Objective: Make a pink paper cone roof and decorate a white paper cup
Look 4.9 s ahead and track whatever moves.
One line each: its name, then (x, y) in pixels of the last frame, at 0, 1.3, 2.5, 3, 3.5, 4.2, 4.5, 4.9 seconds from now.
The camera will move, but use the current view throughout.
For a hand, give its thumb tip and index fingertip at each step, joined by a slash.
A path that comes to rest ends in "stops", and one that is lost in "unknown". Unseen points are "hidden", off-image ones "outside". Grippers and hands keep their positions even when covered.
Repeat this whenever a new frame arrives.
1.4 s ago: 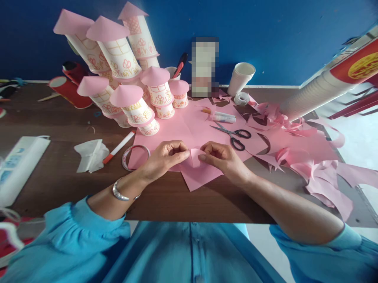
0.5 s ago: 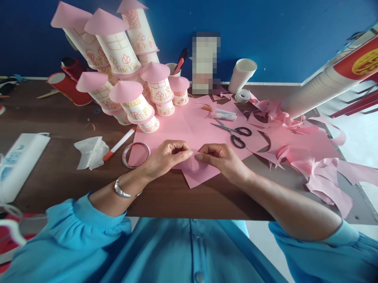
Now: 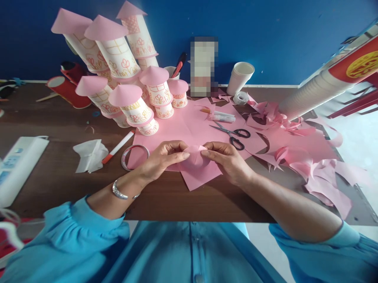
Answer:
right hand: (200, 150)/(205, 158) (205, 145)/(207, 157) (199, 158)/(197, 164) (205, 145)/(205, 161) (207, 145)/(203, 157) (203, 148)/(200, 157) (196, 166)/(193, 160) (196, 168)/(190, 163)

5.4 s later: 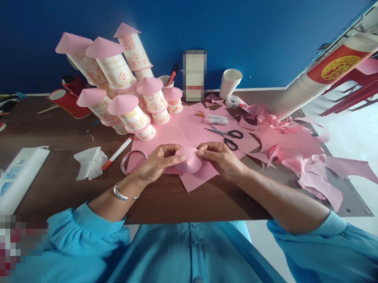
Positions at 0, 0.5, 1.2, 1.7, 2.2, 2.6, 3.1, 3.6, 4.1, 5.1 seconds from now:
pink paper cone: (189, 160) (187, 156) (192, 154) (190, 149) (193, 131) (196, 132) (193, 137) (190, 135) (188, 137) (191, 139)
left hand: (186, 157)/(180, 161) (181, 150)/(177, 153) (186, 152)/(182, 152) (177, 139)/(181, 146) (185, 126)/(183, 133) (188, 125)/(184, 132) (189, 134)/(183, 140) (182, 129)/(178, 137) (181, 134)/(175, 139) (186, 137)/(181, 142)
right hand: (196, 152)/(199, 157) (198, 149)/(198, 154) (194, 157)/(190, 156) (199, 144)/(202, 150) (203, 121)/(204, 134) (203, 131)/(199, 137) (196, 138)/(195, 142) (205, 132)/(206, 141) (202, 133)/(203, 143) (198, 139)/(196, 141)

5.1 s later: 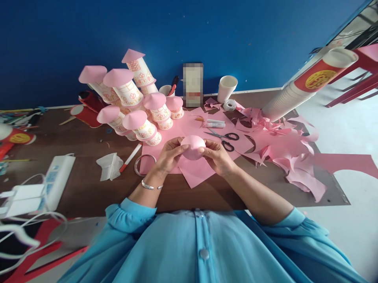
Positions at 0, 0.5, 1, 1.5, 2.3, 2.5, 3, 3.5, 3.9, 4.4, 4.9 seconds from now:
pink paper cone: (193, 147) (192, 145) (194, 144) (195, 145) (191, 145) (191, 145) (190, 144) (190, 144) (182, 146) (162, 153) (173, 149)
left hand: (189, 145)/(184, 149) (186, 142)/(184, 145) (186, 141)/(184, 143) (188, 143)/(184, 146) (184, 142)/(180, 146) (184, 142)/(180, 146) (184, 142)/(180, 145) (184, 142)/(180, 145) (173, 146)/(172, 152) (157, 159)/(159, 158) (149, 168)/(152, 162)
right hand: (198, 149)/(197, 148) (203, 141)/(202, 150) (205, 140)/(203, 149) (199, 148)/(197, 148) (201, 144)/(203, 150) (203, 141)/(202, 148) (209, 136)/(201, 146) (207, 137)/(201, 146) (198, 145)/(195, 148) (189, 153)/(189, 152) (182, 149)/(187, 154)

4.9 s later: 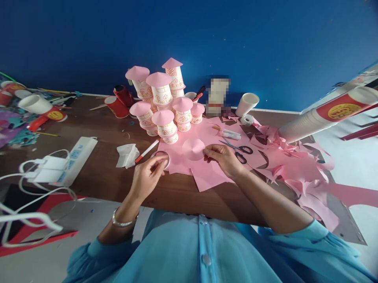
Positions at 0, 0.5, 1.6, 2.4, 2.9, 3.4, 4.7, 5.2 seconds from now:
pink paper cone: (194, 149) (171, 153) (164, 150) stops
thin tape ring: (160, 161) (148, 165) (142, 163) stops
pink paper sheet: (208, 172) (208, 172) (202, 163) (209, 171) (206, 173) (212, 169) stops
left hand: (167, 162)/(168, 158) (156, 168)/(149, 152) (174, 175)/(179, 170) (178, 177)/(184, 171) (185, 179)/(195, 179) (208, 173)/(210, 155) (228, 146)/(232, 131) unknown
right hand: (202, 150)/(204, 156) (178, 151)/(179, 157) (188, 184)/(181, 171) (209, 176)/(205, 161) (211, 174)/(206, 170) (244, 153)/(238, 152) (251, 102)/(249, 102) (242, 107)/(245, 101)

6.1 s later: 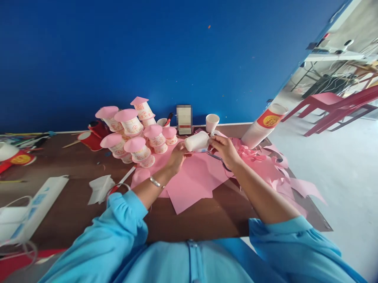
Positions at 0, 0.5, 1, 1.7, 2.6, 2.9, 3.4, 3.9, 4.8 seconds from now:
white paper cup: (197, 141) (176, 164) (177, 172) (177, 172) (174, 175) (175, 175) (177, 175) (175, 172) (175, 172)
white marker with red end: (124, 179) (124, 179) (124, 179) (124, 179) (124, 179) (124, 179) (124, 179) (124, 179) (185, 178)
white marker with orange cap: (198, 148) (198, 148) (198, 148) (198, 148) (198, 148) (198, 148) (198, 148) (194, 148) (191, 159)
left hand: (191, 146)/(191, 141) (180, 170)/(175, 159) (182, 177)/(177, 161) (181, 178)/(177, 160) (177, 180)/(174, 159) (178, 181)/(176, 161) (173, 179)/(173, 160) (158, 176)/(163, 172) (182, 182)/(183, 178)
right hand: (207, 138)/(206, 145) (197, 162)/(194, 165) (195, 166)/(193, 166) (195, 167)/(195, 166) (204, 159)/(204, 159) (211, 158)/(209, 157) (208, 147)/(205, 143) (197, 148)/(199, 142) (193, 158)/(190, 160)

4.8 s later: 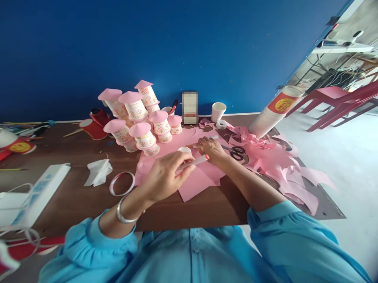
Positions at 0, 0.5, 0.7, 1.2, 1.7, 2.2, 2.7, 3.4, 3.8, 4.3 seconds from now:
white marker with red end: (195, 162) (200, 158) (202, 156) (208, 155) (227, 141) (206, 166) (205, 151) (205, 165) (211, 171) (215, 176)
red marker cap: hidden hidden hidden (188, 162) (184, 158) (193, 167) (200, 154) stops
left hand: (193, 165)/(193, 162) (195, 168)/(195, 165) (194, 168)/(194, 164) (189, 164)/(190, 162) (182, 160)/(184, 160) (194, 170)/(193, 174) (188, 165)/(183, 150) (191, 160)/(195, 149) (193, 167)/(191, 147) (192, 168)/(193, 149)
right hand: (199, 147)/(196, 149) (201, 159)/(198, 161) (207, 151)/(206, 156) (209, 150)/(200, 156) (236, 132)/(225, 138) (198, 171)/(194, 168) (202, 152)/(198, 151) (200, 167)/(195, 162) (205, 174)/(195, 158) (201, 171)/(196, 165)

